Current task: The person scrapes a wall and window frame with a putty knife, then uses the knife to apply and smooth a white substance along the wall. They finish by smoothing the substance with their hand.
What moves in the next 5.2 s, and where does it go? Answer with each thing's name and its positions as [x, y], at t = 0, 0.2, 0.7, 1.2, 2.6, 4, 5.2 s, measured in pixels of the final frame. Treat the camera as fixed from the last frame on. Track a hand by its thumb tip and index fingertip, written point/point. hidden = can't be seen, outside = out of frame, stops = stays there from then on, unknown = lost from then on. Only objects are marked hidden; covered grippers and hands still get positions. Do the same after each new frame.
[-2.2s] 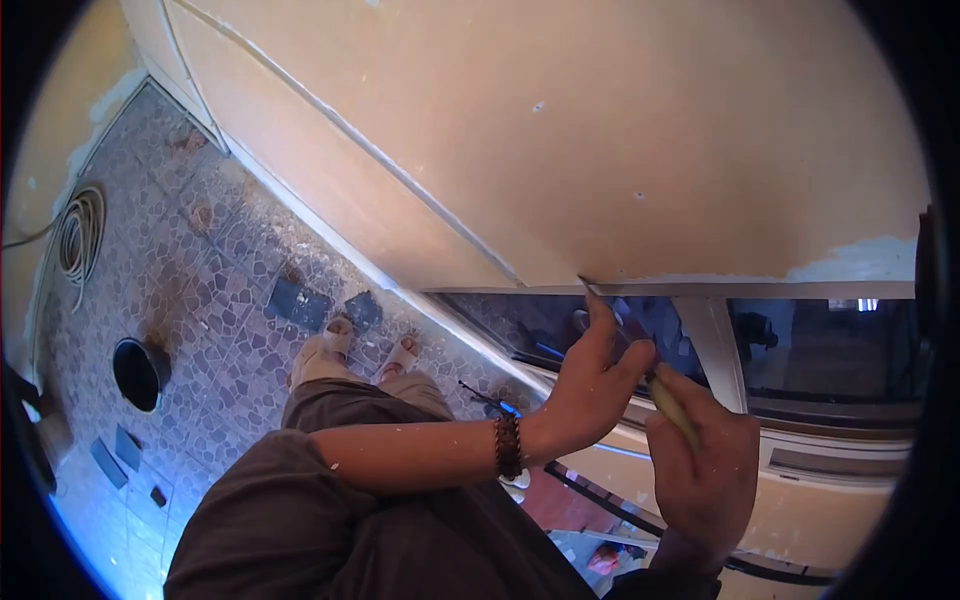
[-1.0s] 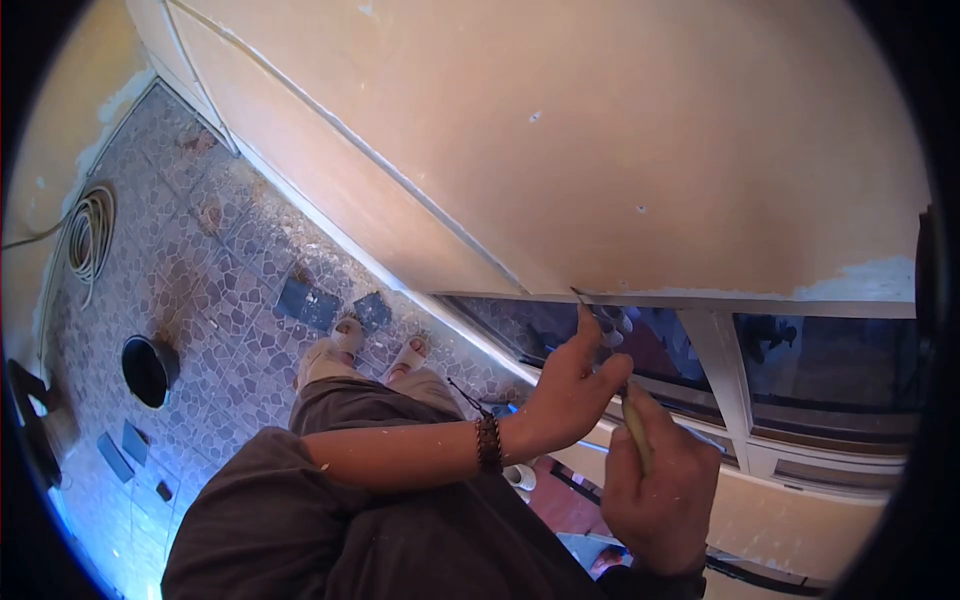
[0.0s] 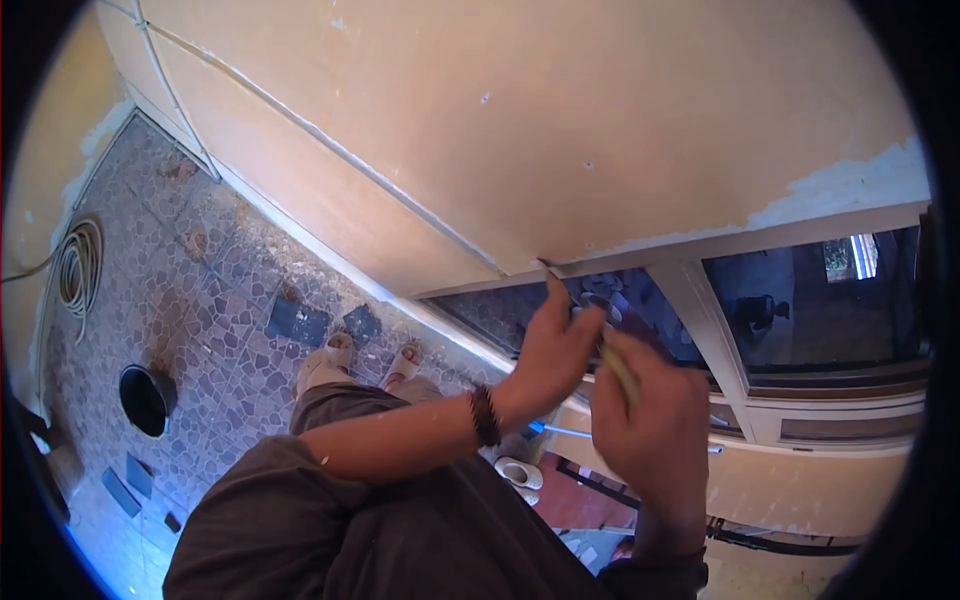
putty knife with wooden handle: [597, 333] [594, 339] [582, 339] [578, 341] [595, 334] [580, 346] [565, 327]
left hand: [594, 311]/[582, 290] [593, 316]/[583, 288] [584, 319]/[591, 304] [581, 320]/[587, 304] [586, 312]/[578, 288] [581, 324]/[550, 277] [566, 329]/[520, 273]
right hand: [606, 373]/[609, 341] [603, 381]/[614, 343] [590, 386]/[601, 346] [587, 390]/[600, 352] [606, 368]/[608, 332] [591, 387]/[599, 350] [582, 372]/[578, 342]

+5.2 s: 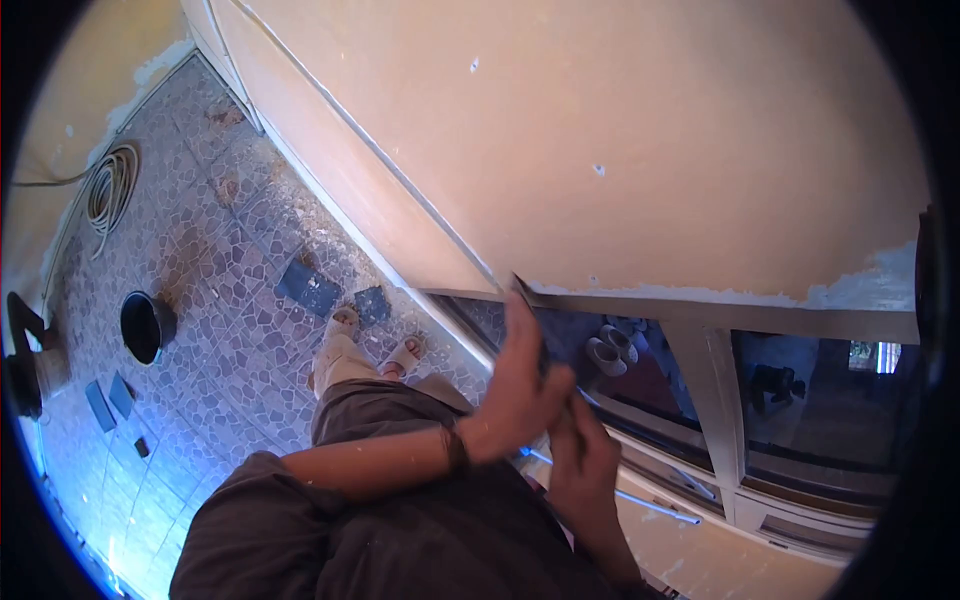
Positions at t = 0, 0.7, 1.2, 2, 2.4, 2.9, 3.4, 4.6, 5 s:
putty knife with wooden handle: [552, 367] [554, 379] [538, 372] [549, 389] [544, 385] [566, 375] [556, 358] [537, 383] [507, 366]
left hand: [553, 369]/[515, 293] [564, 396]/[529, 308] [541, 379]/[510, 296] [552, 386]/[522, 309] [547, 387]/[519, 313] [571, 375]/[563, 310] [558, 353]/[566, 325] [546, 381]/[516, 306] [513, 363]/[487, 294]
right hand: [556, 425]/[563, 389] [568, 449]/[574, 406] [547, 442]/[553, 403] [552, 430]/[558, 398] [553, 440]/[556, 406] [580, 442]/[588, 400] [575, 412]/[575, 383] [547, 430]/[551, 407] [513, 403]/[518, 377]

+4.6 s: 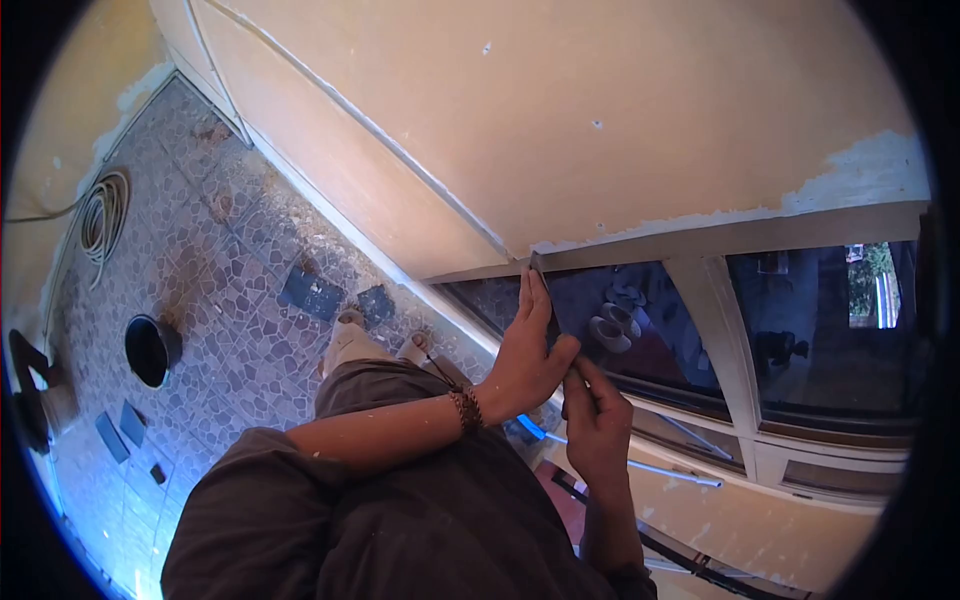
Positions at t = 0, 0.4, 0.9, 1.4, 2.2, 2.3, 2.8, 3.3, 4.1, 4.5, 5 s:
putty knife with wooden handle: [557, 337] [526, 326] [553, 336] [552, 335] [561, 333] [550, 327] [557, 338] [548, 333] [552, 336] [551, 334] [555, 343]
left hand: [564, 335]/[529, 268] [530, 324]/[499, 261] [557, 338]/[531, 268] [550, 334]/[528, 261] [554, 325]/[528, 256] [549, 329]/[520, 260] [558, 332]/[530, 267] [556, 333]/[528, 269] [556, 334]/[529, 279] [553, 330]/[524, 273] [558, 338]/[530, 284]
right hand: [573, 380]/[573, 360] [536, 360]/[537, 336] [566, 381]/[563, 355] [558, 378]/[558, 353] [566, 376]/[561, 351] [569, 380]/[566, 351] [563, 385]/[561, 362] [560, 381]/[557, 359] [561, 381]/[560, 357] [565, 373]/[563, 350] [574, 383]/[569, 362]

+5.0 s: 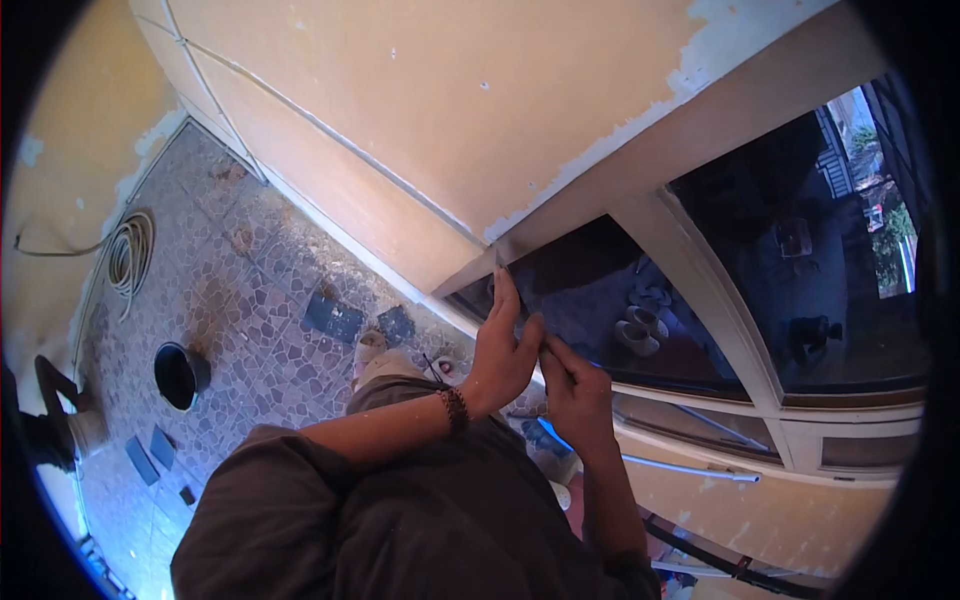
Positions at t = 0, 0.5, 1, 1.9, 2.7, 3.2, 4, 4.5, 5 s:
putty knife with wooden handle: [526, 319] [528, 308] [516, 313] [483, 280] [478, 278] [476, 275] [480, 301] [476, 267] [476, 264]
left hand: [532, 316]/[496, 264] [534, 301]/[496, 254] [521, 326]/[488, 271] [498, 274]/[498, 247] [489, 281]/[482, 263] [498, 283]/[496, 262] [486, 302]/[487, 275] [490, 270]/[499, 244] [489, 265]/[505, 250]
right hand: [548, 358]/[544, 339] [547, 341]/[544, 321] [540, 346]/[535, 327] [485, 305]/[490, 291] [466, 304]/[485, 288] [469, 287]/[483, 272] [464, 331]/[493, 303] [462, 293]/[488, 276] [462, 282]/[481, 278]

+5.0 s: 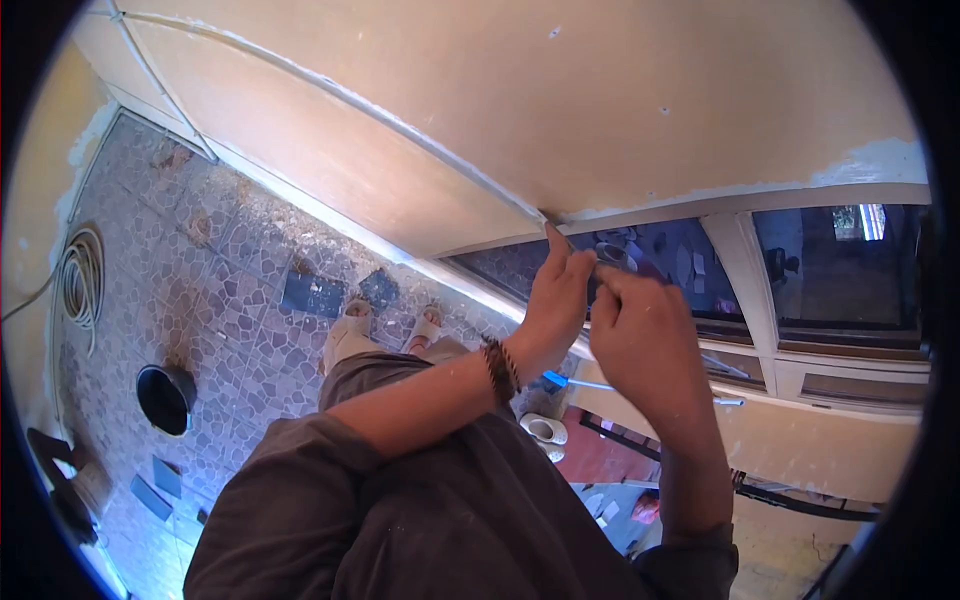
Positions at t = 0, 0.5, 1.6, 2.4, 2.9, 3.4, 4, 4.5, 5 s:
putty knife with wooden handle: [585, 264] [573, 263] [586, 273] [595, 276] [588, 268] [600, 278] [609, 279] [601, 278] [594, 279]
left hand: [591, 262]/[587, 239] [583, 262]/[567, 231] [582, 257]/[579, 237] [598, 260]/[596, 243] [591, 255]/[565, 235] [606, 265]/[554, 235] [617, 269]/[552, 233] [605, 271]/[545, 231] [599, 273]/[545, 229]
right hand: [607, 297]/[604, 283] [596, 293]/[591, 290] [611, 310]/[612, 309] [620, 307]/[619, 302] [606, 297]/[604, 276] [607, 308]/[633, 281] [633, 312]/[631, 296] [620, 311]/[624, 298] [612, 313]/[616, 302]

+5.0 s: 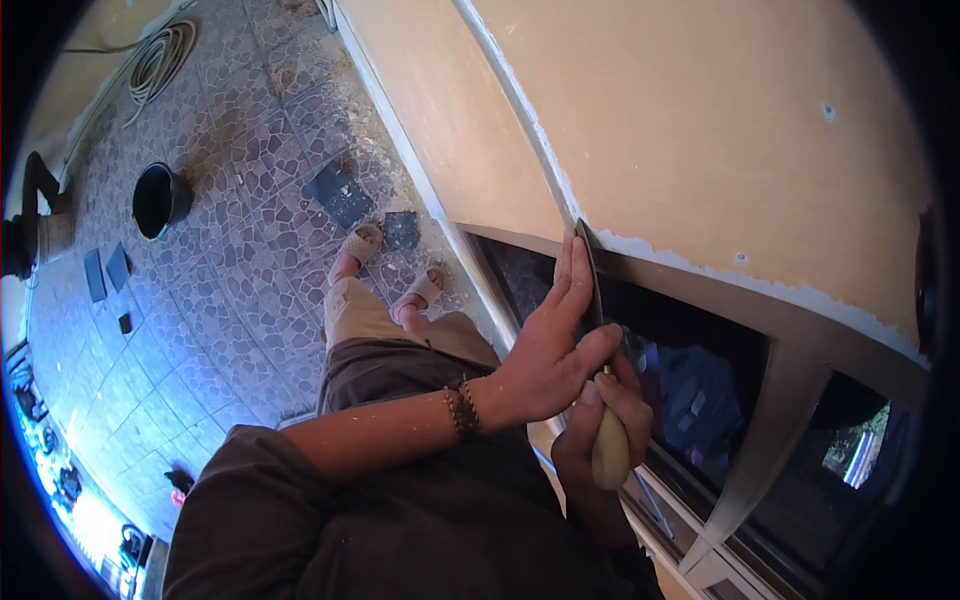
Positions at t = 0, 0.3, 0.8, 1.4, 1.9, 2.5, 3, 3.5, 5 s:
putty knife with wooden handle: [598, 337] [593, 340] [581, 391] [511, 433] [509, 453] [438, 487] [558, 412] [604, 368] [626, 367]
right hand: [592, 393]/[607, 383] [580, 392]/[599, 380] [581, 454]/[601, 420] [478, 469]/[481, 430] [445, 484]/[495, 436] [408, 520]/[440, 486] [533, 451]/[544, 407] [574, 423]/[583, 381] [603, 425]/[611, 382]

